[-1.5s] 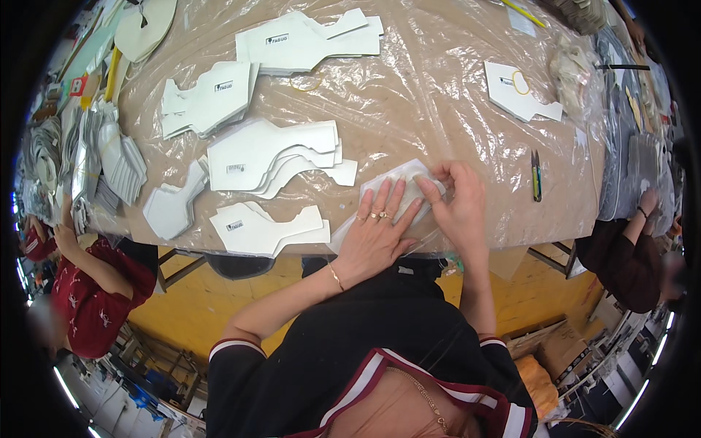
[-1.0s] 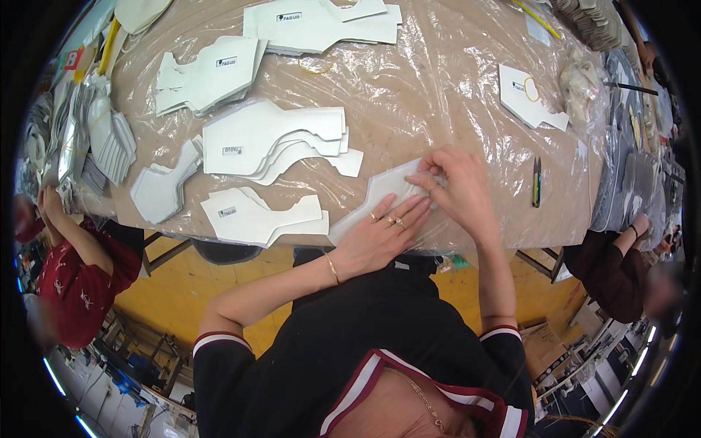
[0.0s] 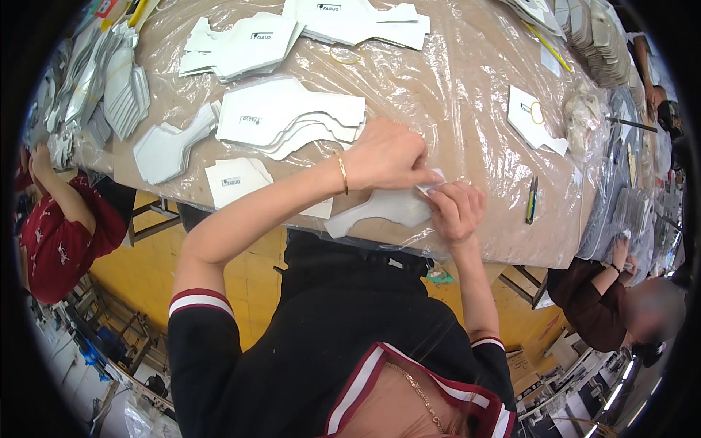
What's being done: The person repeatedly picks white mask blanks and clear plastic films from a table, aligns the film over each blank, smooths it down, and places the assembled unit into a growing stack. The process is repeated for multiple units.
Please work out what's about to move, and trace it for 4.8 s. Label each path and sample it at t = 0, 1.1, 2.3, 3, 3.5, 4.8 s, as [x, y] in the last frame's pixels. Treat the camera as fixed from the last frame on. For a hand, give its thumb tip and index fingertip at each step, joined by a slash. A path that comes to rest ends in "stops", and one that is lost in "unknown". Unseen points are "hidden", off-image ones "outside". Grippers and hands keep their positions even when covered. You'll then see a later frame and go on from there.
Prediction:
white logo-printed blank with translucent backing film: [396, 201] [414, 192] [418, 176] [406, 191] [401, 193] [384, 183]
left hand: [432, 177]/[411, 166] [407, 233]/[424, 207] [424, 227]/[442, 185] [402, 186]/[407, 177] [400, 182]/[405, 174] [395, 203]/[398, 191]
right hand: [423, 193]/[432, 191] [437, 171]/[448, 163] [457, 146]/[459, 156] [465, 176]/[436, 172] [462, 188]/[434, 175] [417, 199]/[438, 177]

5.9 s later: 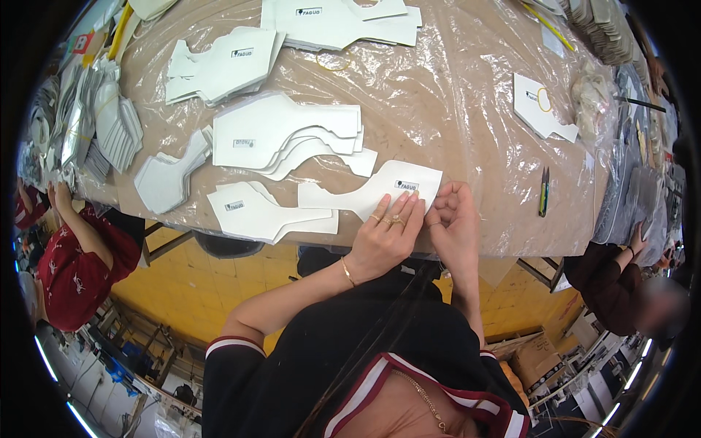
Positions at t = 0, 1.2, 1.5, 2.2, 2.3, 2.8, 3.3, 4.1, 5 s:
white logo-printed blank with translucent backing film: [392, 191] [394, 190] [397, 191] [401, 188] [400, 188] [399, 188] [395, 187] [399, 190] [419, 189]
left hand: [411, 223]/[418, 201] [404, 232]/[416, 208] [388, 215]/[396, 173] [396, 213]/[388, 165] [397, 214]/[389, 165] [393, 217]/[399, 177] [389, 215]/[388, 173] [391, 210]/[393, 195] [423, 229]/[434, 187]
right hand: [429, 206]/[439, 192] [442, 210]/[453, 190] [391, 217]/[416, 174] [389, 219]/[417, 171] [393, 218]/[422, 172] [392, 217]/[422, 172] [380, 220]/[405, 173] [438, 211]/[461, 179] [463, 171]/[470, 165]

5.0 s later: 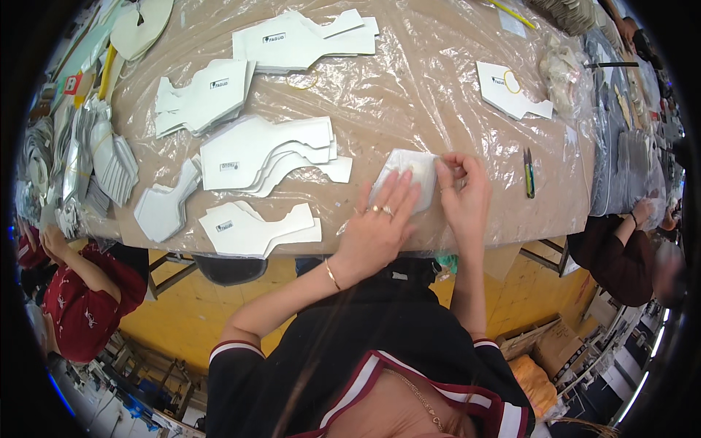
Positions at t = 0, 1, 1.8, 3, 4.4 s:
left hand: [411, 229]/[414, 185] [405, 226]/[414, 188] [403, 230]/[412, 191] [404, 225]/[398, 212] [407, 223]/[405, 178]
right hand: [441, 165]/[448, 158] [428, 174]/[434, 173] [433, 170]/[438, 169] [419, 183]/[426, 182] [435, 154]/[451, 142]

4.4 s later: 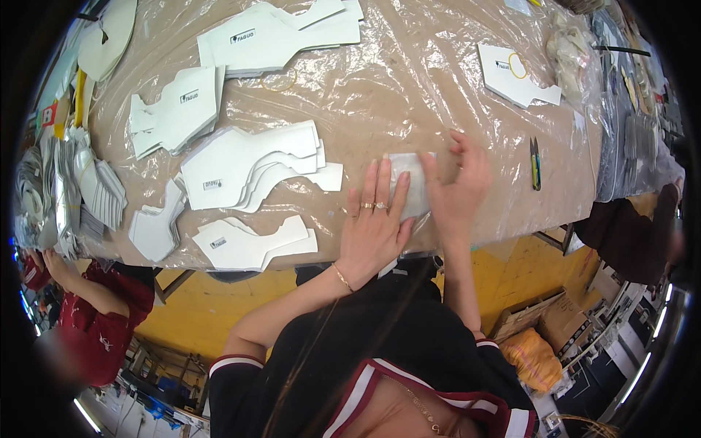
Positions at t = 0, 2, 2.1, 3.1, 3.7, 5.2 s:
white logo-printed blank with translucent backing film: [407, 192] [384, 210] [384, 211] [380, 204] stops
left hand: [407, 220]/[402, 174] [429, 255]/[429, 214] [428, 256]/[429, 214] [428, 249]/[427, 212] [425, 252]/[424, 219] [430, 248]/[436, 207]
right hand: [434, 150]/[452, 135] [415, 198]/[417, 188] [417, 206]/[420, 195] [394, 199]/[407, 179] [384, 197]/[399, 184] [369, 192]/[402, 158]

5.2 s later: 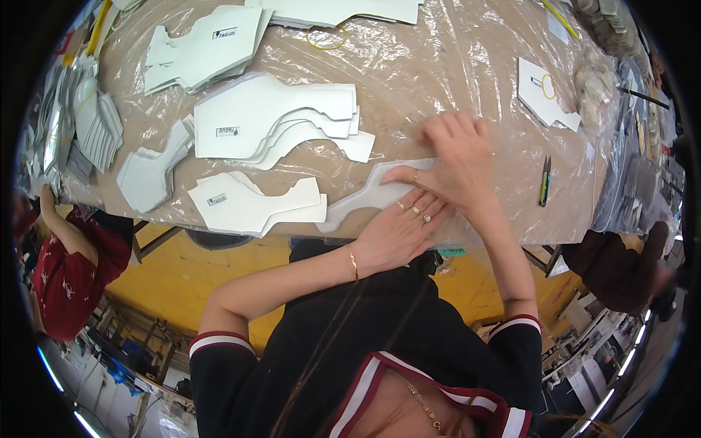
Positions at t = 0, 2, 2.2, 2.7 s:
white logo-printed blank with translucent backing film: [392, 188] [410, 198] [437, 194] [461, 190]
left hand: [435, 242]/[449, 202] [421, 176]/[413, 156] [437, 208]/[433, 199] [430, 157]/[433, 103]
right hand: [390, 172]/[431, 145] [480, 177]/[483, 175] [453, 201]/[463, 172] [504, 153]/[418, 138]

